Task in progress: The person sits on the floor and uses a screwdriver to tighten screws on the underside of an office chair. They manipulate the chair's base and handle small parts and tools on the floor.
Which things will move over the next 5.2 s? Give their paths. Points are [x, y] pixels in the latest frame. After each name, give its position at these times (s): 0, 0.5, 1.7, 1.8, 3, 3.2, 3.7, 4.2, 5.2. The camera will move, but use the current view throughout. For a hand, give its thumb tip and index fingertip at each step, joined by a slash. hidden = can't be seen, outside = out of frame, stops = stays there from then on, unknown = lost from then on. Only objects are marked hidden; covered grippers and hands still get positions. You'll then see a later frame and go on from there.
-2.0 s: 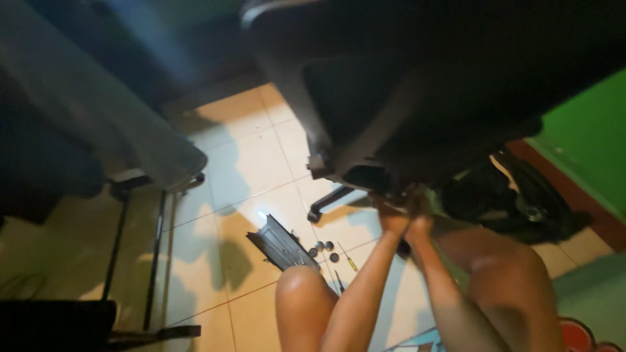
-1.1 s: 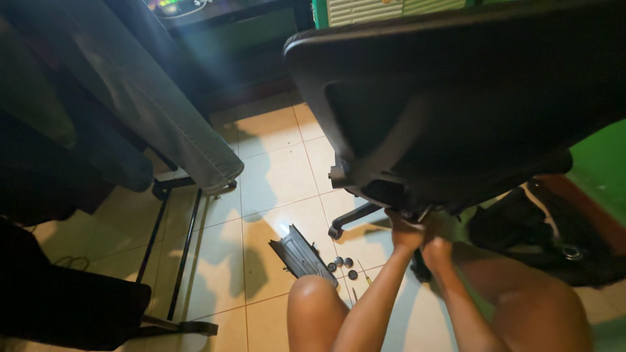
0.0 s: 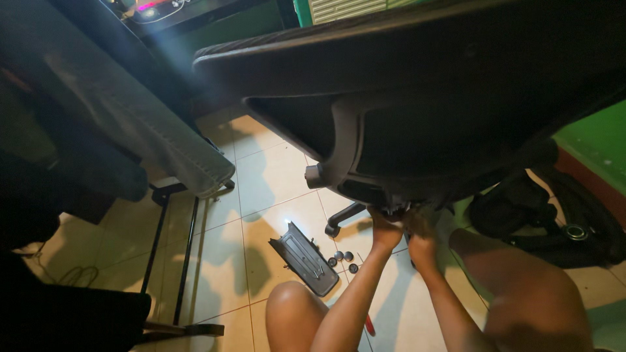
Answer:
metal hex key: [393, 221] [393, 221] [399, 219] [400, 220] [404, 222] [406, 220] [405, 221] [409, 222] [418, 229]
left hand: [410, 212]/[377, 200] [413, 211]/[374, 197] [407, 211]/[377, 197] [408, 212]/[376, 198] [416, 214]/[418, 214] [412, 218]/[415, 211] [412, 218]/[417, 212] [415, 222]/[420, 208] [430, 215]/[429, 212]
right hand: [416, 224]/[413, 216] [415, 224]/[411, 216] [416, 231]/[415, 220] [415, 231]/[415, 220] [419, 227]/[416, 219] [425, 229]/[418, 219] [425, 229]/[418, 221] [429, 231]/[424, 217] [430, 233]/[431, 227]

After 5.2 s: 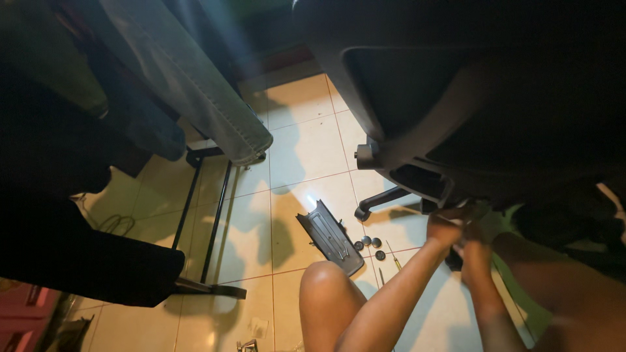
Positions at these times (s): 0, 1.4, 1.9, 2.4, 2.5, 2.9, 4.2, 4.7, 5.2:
black office chair: [489, 115] [491, 114] [486, 117] [492, 119] [498, 125] [491, 130] [487, 120] [486, 116] [469, 122]
metal hex key: [454, 222] hidden [423, 223] [415, 222] [422, 227] [443, 225] [451, 221] [461, 222] [464, 214]
left hand: [472, 209]/[471, 206] [459, 224]/[463, 213] [464, 219]/[477, 219] [445, 224]/[450, 233] [447, 227]/[451, 238] [454, 222]/[454, 217] [468, 212]/[469, 212] [470, 222]/[472, 212] [475, 228]/[467, 221]
right hand: [465, 229]/[466, 222] [445, 219]/[439, 215] [490, 220]/[484, 217] [472, 228]/[469, 226] [469, 228]/[466, 226] [460, 228]/[459, 224] [473, 233]/[470, 220] [480, 226]/[477, 215] [505, 220]/[499, 206]

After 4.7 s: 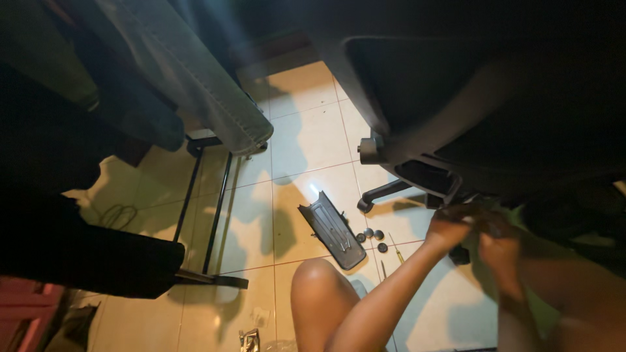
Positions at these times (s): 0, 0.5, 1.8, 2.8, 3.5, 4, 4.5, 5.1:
black office chair: [499, 108] [481, 114] [474, 128] [474, 128] [494, 109] [497, 106] [502, 105] [498, 121]
left hand: [476, 218]/[478, 208] [481, 227]/[472, 219] [400, 204]/[412, 208] [449, 224]/[455, 218] [484, 211]/[489, 202] [473, 213]/[479, 207] [473, 214]/[481, 205] [379, 197]/[400, 194]
right hand: [486, 223]/[483, 212] [513, 219]/[507, 203] [585, 229]/[542, 223] [527, 223]/[513, 216] [492, 227]/[476, 229] [507, 224]/[494, 230] [523, 225]/[515, 223] [517, 226]/[465, 209]

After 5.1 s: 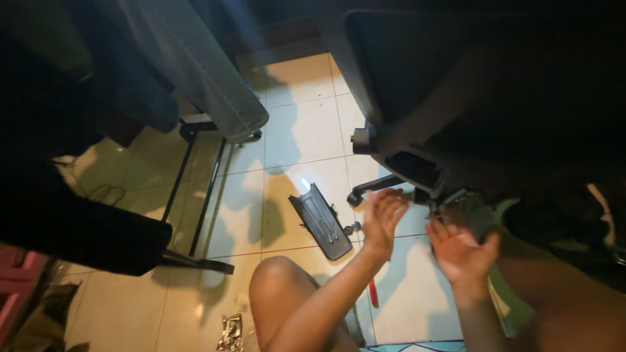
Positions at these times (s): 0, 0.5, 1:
left hand: [367, 193]/[389, 191] [306, 208]/[344, 189] [322, 235]/[351, 237]
right hand: [499, 227]/[450, 209] [550, 234]/[492, 190] [562, 248]/[488, 205]

